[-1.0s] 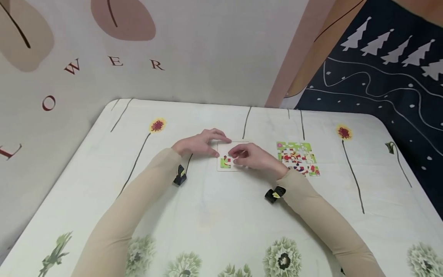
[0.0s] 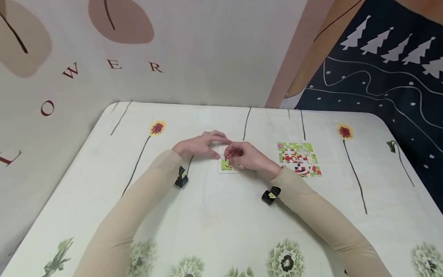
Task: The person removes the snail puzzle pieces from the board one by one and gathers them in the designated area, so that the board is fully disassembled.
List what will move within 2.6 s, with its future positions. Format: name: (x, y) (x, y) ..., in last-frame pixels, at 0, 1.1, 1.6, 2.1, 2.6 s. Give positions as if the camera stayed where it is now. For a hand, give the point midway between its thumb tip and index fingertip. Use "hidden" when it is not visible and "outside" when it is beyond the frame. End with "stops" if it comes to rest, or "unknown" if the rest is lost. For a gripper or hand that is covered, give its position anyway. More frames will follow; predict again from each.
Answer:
green corner puzzle piece: (226, 164) (257, 157) (275, 163) (285, 168) (287, 169)
right hand: (222, 159) (255, 151) (272, 156) (280, 163) (281, 164)

